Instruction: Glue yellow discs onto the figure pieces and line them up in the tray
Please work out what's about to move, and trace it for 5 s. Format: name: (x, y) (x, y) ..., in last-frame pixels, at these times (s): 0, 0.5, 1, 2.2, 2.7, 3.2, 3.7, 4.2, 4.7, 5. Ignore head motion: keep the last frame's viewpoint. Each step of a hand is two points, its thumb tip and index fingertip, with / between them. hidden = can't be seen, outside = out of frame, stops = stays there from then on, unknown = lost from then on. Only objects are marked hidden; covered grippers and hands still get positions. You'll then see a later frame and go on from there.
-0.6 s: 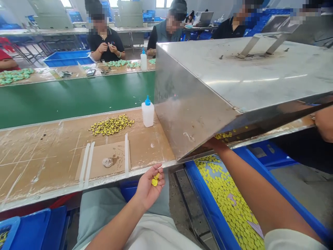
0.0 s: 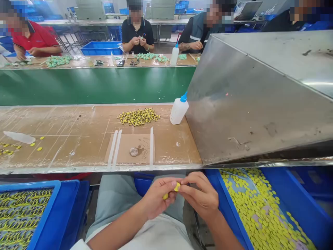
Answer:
handful of yellow discs: (166, 196) hidden hidden (109, 160) (113, 168) (118, 176) (123, 186) (112, 168) (111, 153) (112, 154)
yellow disc: (177, 187) (136, 172) (115, 154) (116, 151) (121, 162) (126, 174) (133, 187) (119, 164) (116, 149) (117, 149)
yellow and black figure piece: hidden hidden hidden hidden hidden hidden (154, 126) (147, 133) (134, 146) (133, 148)
left hand: (179, 183)/(185, 183) (135, 170)/(141, 167) (114, 153)/(116, 151) (118, 151)/(117, 152) unknown
right hand: (182, 189)/(179, 191) (141, 176)/(134, 176) (149, 131)/(150, 129) (154, 124)/(156, 123) (154, 125)/(155, 123) (156, 126)/(155, 124) (154, 127)/(153, 126) (149, 133)/(148, 132) (138, 148)/(135, 145) (137, 150)/(133, 147)

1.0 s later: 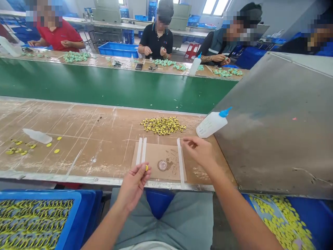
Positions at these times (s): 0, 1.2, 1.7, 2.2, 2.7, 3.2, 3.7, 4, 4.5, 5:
handful of yellow discs: hidden (146, 177) (152, 188) (158, 199) (165, 212) (147, 186) (142, 166) (143, 167) stops
yellow disc: (147, 167) (152, 166) (159, 180) (167, 196) (177, 214) (154, 181) (148, 161) stops
yellow and black figure piece: hidden hidden hidden hidden (183, 138) (176, 144) (167, 160) (166, 162) (168, 161) (165, 162)
left hand: (146, 167)/(147, 163) (156, 166)/(152, 166) unknown
right hand: (184, 144)/(183, 142) (180, 134)/(181, 133) (181, 135)/(180, 134) (182, 137)/(181, 134) (184, 138)/(182, 137) (178, 145)/(176, 144) (172, 163)/(171, 159) (170, 165)/(168, 161) (171, 164)/(169, 160) (169, 165)/(166, 162)

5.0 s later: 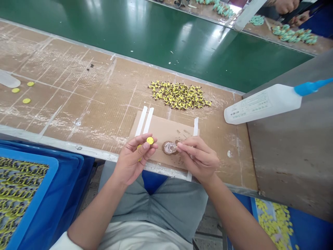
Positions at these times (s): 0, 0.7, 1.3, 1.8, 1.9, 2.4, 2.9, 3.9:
handful of yellow discs: (139, 148) (144, 165) (149, 164) (150, 163) (150, 163) (148, 165) hidden hidden
yellow disc: (150, 140) (154, 146) (165, 157) (164, 157) (164, 157) (163, 158) (161, 159) (146, 166)
yellow and black figure piece: (176, 145) (190, 146) (173, 158) (170, 158) (169, 158) (168, 159) (164, 160) (149, 166)
left hand: (150, 143)/(149, 135) (153, 147)/(155, 140) (165, 158)/(167, 149) (165, 157)/(167, 148) (165, 157)/(167, 148) (164, 159)/(165, 151) (162, 163)/(162, 153) (151, 171)/(150, 162)
right hand: (180, 150)/(179, 146) (194, 148)/(200, 145) (177, 161)/(184, 158) (175, 161)/(180, 158) (174, 161)/(178, 158) (172, 164)/(176, 161) (169, 165)/(174, 163) (154, 172)/(157, 170)

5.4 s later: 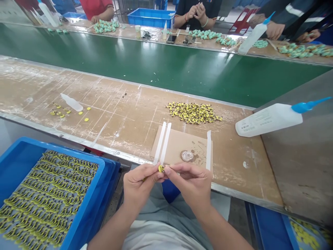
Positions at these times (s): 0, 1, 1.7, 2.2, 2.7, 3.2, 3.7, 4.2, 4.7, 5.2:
pile of yellow and black figure pieces: (193, 112) (193, 112) (193, 112) (193, 112) (193, 112) (193, 112) (193, 112) (193, 112) (200, 112) (192, 119)
handful of yellow discs: hidden hidden (138, 173) (120, 169) (123, 166) (143, 175) (153, 177) (152, 172) (151, 168) (150, 164)
yellow disc: (161, 169) (160, 165) (150, 152) (142, 138) (138, 129) stops
yellow and black figure piece: (163, 169) (162, 165) (152, 151) (143, 137) (137, 128) stops
yellow disc: hidden hidden hidden hidden hidden (147, 165) (165, 172) (159, 159) (155, 152) (157, 148)
left hand: (162, 174)/(161, 165) (161, 171)/(162, 163) (139, 158)/(145, 153) (124, 159)/(126, 150) (126, 157)/(128, 150) (144, 161)/(150, 155) (163, 174)/(166, 166) (159, 160)/(160, 155) (156, 155)/(154, 147) (155, 152)/(155, 144)
right hand: (166, 170)/(169, 169) (164, 166)/(167, 165) (153, 148)/(156, 147) (137, 129)/(137, 128) (135, 150)/(134, 146) (147, 167)/(150, 166) (167, 172)/(169, 169) (196, 136)/(196, 136) (166, 112)/(165, 103) (199, 102)/(195, 100)

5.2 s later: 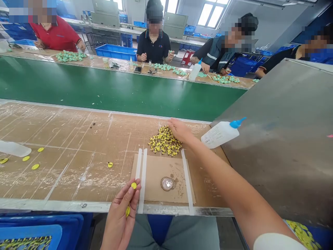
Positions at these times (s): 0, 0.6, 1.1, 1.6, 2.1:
handful of yellow discs: (127, 211) (132, 207) (138, 209) (140, 213) (145, 205)
yellow disc: (134, 185) (138, 182) (143, 184) (144, 187) (149, 181)
yellow and black figure piece: hidden hidden (175, 154) (185, 159) (182, 166)
left hand: (132, 192)/(131, 180) (138, 187)/(135, 177) (143, 189)/(140, 179) (145, 192)/(141, 181) (148, 184)/(146, 176)
right hand: (168, 126)/(165, 124) (177, 156)/(175, 150) (176, 157)/(174, 154) (189, 160)/(186, 158) (185, 165)/(184, 163)

